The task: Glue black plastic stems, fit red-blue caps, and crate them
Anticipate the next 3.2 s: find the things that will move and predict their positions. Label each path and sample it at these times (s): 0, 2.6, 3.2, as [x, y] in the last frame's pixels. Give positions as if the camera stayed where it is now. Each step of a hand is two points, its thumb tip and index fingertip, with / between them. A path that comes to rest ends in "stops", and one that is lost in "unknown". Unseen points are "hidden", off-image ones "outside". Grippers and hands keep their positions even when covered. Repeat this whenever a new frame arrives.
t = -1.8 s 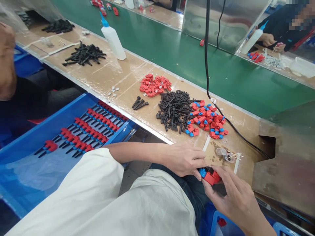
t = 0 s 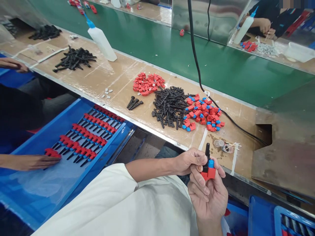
red-blue cap with black stem: [209, 167] outside hidden
right hand: [212, 164]/[204, 166] outside [197, 223]/[195, 212]

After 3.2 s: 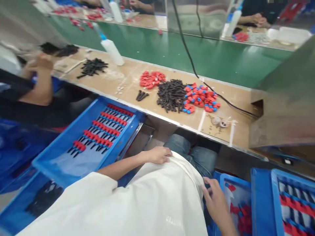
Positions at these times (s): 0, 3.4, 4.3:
black plastic stem: hidden [197, 102] [205, 122]
left hand: [168, 160]/[172, 158] [196, 96]/[198, 103] [209, 125]/[204, 124]
right hand: [203, 187]/[201, 181] [240, 134]/[242, 138] [226, 128]/[221, 128]

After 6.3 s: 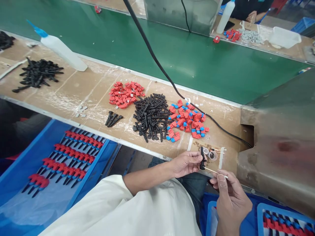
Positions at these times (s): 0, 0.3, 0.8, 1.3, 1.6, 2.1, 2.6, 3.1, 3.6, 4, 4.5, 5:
black plastic stem: [202, 159] [201, 159] [200, 158] [197, 156] [199, 160] [196, 159] [192, 157] [180, 151] [179, 151] [162, 145] stops
cotton swab: [215, 172] [211, 172] [210, 176] [198, 174] [205, 176] [217, 176] [219, 158] hidden hidden hidden hidden hidden
red-blue plastic cap: hidden hidden hidden hidden hidden hidden hidden hidden [199, 122] [179, 149] stops
left hand: [205, 158]/[203, 161] [205, 160]/[201, 165] [203, 159]/[201, 163] [201, 158]/[198, 162] [202, 163]/[201, 166] [198, 161]/[199, 163] [193, 158]/[194, 159] [181, 152]/[183, 154] [179, 151]/[182, 153] [162, 146]/[166, 148] [160, 147]/[164, 147] [161, 146]/[163, 147]
right hand: [220, 175]/[217, 172] [212, 177]/[208, 173] [214, 181]/[210, 177] [202, 184]/[195, 180] [208, 181]/[203, 178] [221, 180]/[220, 177] [222, 158]/[219, 156] [215, 139]/[215, 136] [198, 123]/[198, 120] [184, 151]/[182, 144] [179, 153]/[180, 145] [177, 151]/[179, 147]

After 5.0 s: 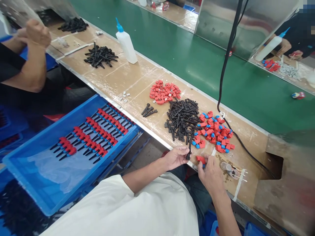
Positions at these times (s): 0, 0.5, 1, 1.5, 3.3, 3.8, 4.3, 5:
black plastic stem: [190, 151] [188, 150] [188, 150] [189, 150] [210, 188] [209, 179] [210, 181] [212, 178]
red-blue plastic cap: [201, 160] [201, 157] [199, 156] [199, 156] [230, 215] [217, 193] [212, 194] [212, 191]
left hand: [191, 151]/[189, 152] [190, 150]/[189, 151] [189, 149]/[189, 151] [191, 149]/[191, 152] [214, 192]/[208, 191] [214, 182]/[207, 181] [216, 184]/[204, 181] [219, 184]/[206, 178]
right hand: [201, 160]/[202, 157] [208, 164]/[197, 158] [201, 160]/[197, 154] [195, 154]/[202, 157] [225, 223]/[227, 209] [219, 198]/[217, 186] [216, 195]/[215, 183] [212, 195]/[221, 185]

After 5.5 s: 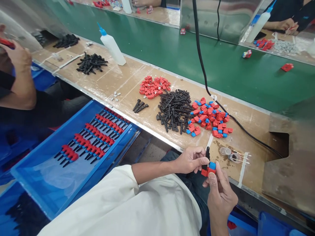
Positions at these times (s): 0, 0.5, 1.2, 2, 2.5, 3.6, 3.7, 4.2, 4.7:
black plastic stem: [207, 158] [205, 159] [202, 165] [198, 166] [209, 163] [207, 162] [204, 167] [217, 176] [214, 173]
red-blue plastic cap: [209, 170] [210, 175] [205, 182] [200, 183] [215, 180] [212, 179] [209, 184] [218, 196] [216, 192]
left hand: [212, 161]/[203, 160] [203, 168]/[213, 172] [199, 173]/[209, 180] [193, 174]/[201, 180] [198, 165]/[214, 170] [203, 166]/[210, 174] [204, 172]/[214, 178] [210, 187]/[225, 188] [207, 181]/[217, 185]

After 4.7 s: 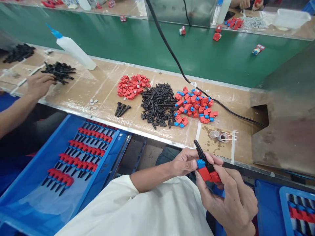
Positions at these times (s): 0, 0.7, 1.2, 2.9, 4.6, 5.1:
black plastic stem: [202, 155] [203, 148] [203, 147] hidden hidden hidden
red-blue plastic cap: [207, 172] [208, 164] [208, 160] hidden hidden hidden
left hand: [195, 164]/[208, 166] [197, 156]/[209, 157] [198, 154]/[210, 152] outside [186, 120]/[187, 119] [170, 103]/[174, 100]
right hand: [199, 168]/[210, 164] [201, 163]/[212, 158] [200, 160]/[212, 156] unknown

